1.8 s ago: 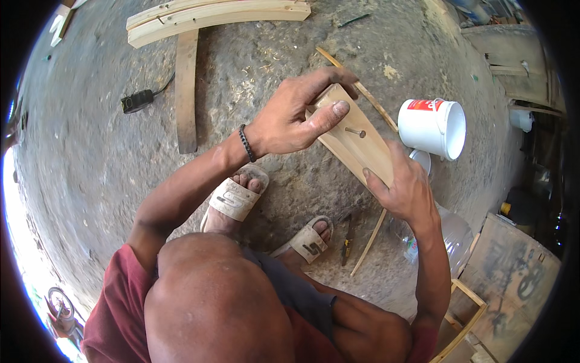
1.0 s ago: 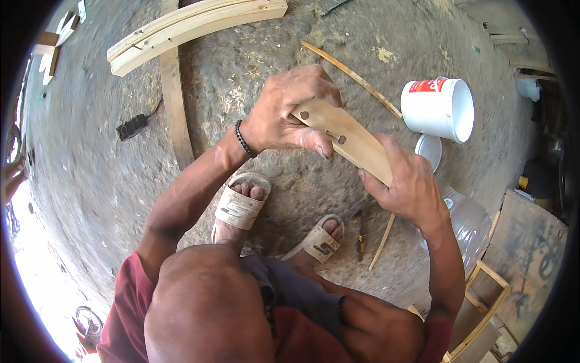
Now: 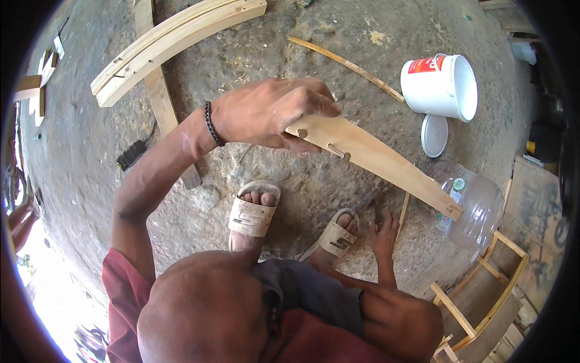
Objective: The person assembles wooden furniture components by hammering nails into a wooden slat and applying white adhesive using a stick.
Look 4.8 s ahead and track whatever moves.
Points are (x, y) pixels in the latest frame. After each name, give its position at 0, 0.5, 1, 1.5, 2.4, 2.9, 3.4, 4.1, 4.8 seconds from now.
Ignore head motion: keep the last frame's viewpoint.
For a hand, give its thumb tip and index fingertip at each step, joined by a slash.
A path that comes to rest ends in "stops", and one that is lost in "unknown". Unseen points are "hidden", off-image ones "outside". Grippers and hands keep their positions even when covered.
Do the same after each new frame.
wooden frame with curved slats and nails: (375, 159) (378, 160) (379, 157) (360, 152) (362, 148) (362, 147) (361, 148) (361, 148) (366, 151)
claw hammer with black and yellow handle: (378, 218) (380, 217) (379, 244) (392, 196) (430, 148) stops
left hand: (309, 153)/(335, 111) (306, 153)/(331, 111) (305, 149)/(327, 105) (301, 148)/(331, 111) (302, 148)/(311, 92) (298, 136)/(309, 90) (296, 133)/(289, 114) (292, 139)/(283, 106) (336, 130)/(323, 97)
right hand: (374, 223)/(387, 210) (377, 227)/(383, 217) (383, 261)/(379, 241) (388, 225)/(395, 191) (381, 175)/(408, 164) (382, 174)/(406, 162) (382, 176)/(406, 167) (381, 175)/(404, 158) (388, 174)/(405, 152)

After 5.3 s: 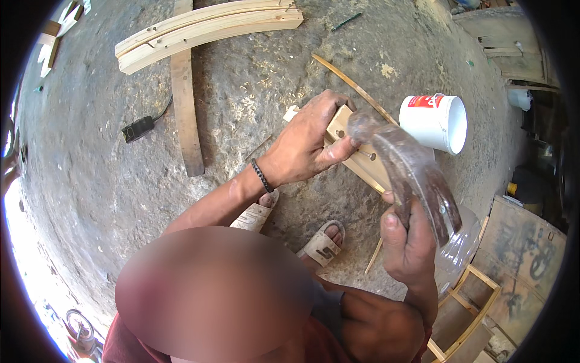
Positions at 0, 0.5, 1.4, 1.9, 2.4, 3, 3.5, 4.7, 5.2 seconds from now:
wooden frame with curved slats and nails: (368, 169) (371, 169) (365, 166) (379, 173) (372, 166) (378, 167) (376, 167) (373, 171) (386, 177)
claw hammer with black and yellow handle: (402, 189) (409, 185) (396, 173) (444, 195) (400, 162) (428, 177) (426, 179) (401, 208) (440, 211)
left hand: (358, 144)/(349, 111) (361, 146)/(347, 114) (357, 152)/(344, 117) (358, 154)/(349, 114) (346, 159)/(351, 115) (331, 153)/(354, 95) (332, 148)/(352, 95) (345, 127)/(347, 120) (346, 127)/(343, 119)
right hand: (394, 217)/(392, 193) (376, 203)/(378, 183) (383, 206)/(392, 175) (386, 206)/(388, 179) (387, 189)/(390, 182) (387, 191)/(408, 171) (387, 192)/(407, 175) (389, 243)/(391, 215) (424, 255)/(420, 228)

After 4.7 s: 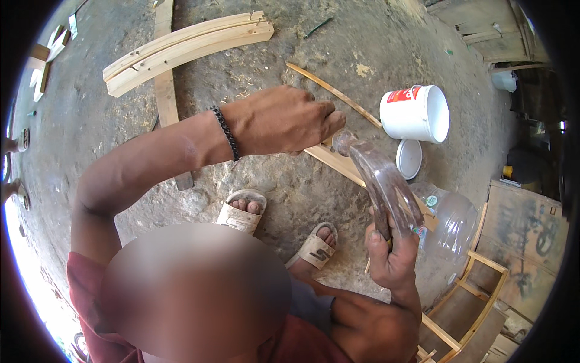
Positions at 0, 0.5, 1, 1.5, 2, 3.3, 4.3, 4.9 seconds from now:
wooden frame with curved slats and nails: (349, 166) (363, 170) (365, 172) (366, 171) (358, 169) (366, 170) (360, 168) (383, 173)
claw hammer with black and yellow handle: (381, 198) (420, 197) (495, 225) (508, 293) (499, 305) (504, 312) (411, 197) (354, 230)
left hand: (317, 127)/(317, 120) (318, 127)/(314, 120) (309, 128)/(310, 118) (303, 132)/(312, 119) (306, 135)/(315, 119) (303, 141)/(321, 111) (296, 144)/(310, 113) (329, 159)/(379, 128)
right hand: (373, 234)/(372, 206) (408, 242)/(402, 216) (416, 267)/(416, 252) (426, 287)/(430, 269) (434, 292)/(435, 269) (449, 291)/(436, 267) (374, 215)/(380, 202) (332, 230)/(339, 226)

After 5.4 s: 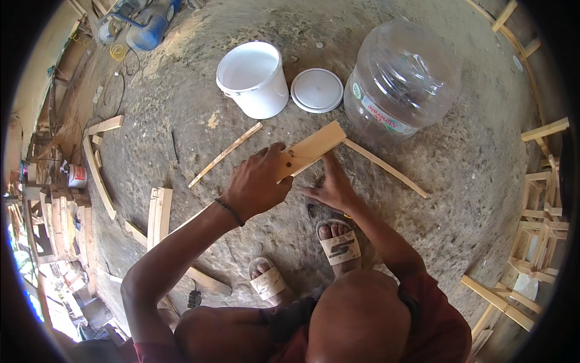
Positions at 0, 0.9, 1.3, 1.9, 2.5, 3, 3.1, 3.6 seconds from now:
wooden frame with curved slats and nails: (295, 162) (200, 184) (214, 181) (219, 192) (220, 210) (216, 214) stops
left hand: (286, 179)/(280, 146) (153, 137)/(159, 126) (130, 157)/(139, 146) (173, 187)/(174, 176) (165, 188)/(176, 176) (187, 191)/(174, 166) (196, 193)/(174, 166) (194, 192)/(175, 170)
right hand: (303, 185)/(313, 155) (217, 131)/(206, 88) (222, 140)/(209, 106) (230, 175)/(216, 129) (231, 164)/(225, 131) (212, 168)/(208, 133) (208, 173)/(203, 135) (217, 183)/(198, 140)

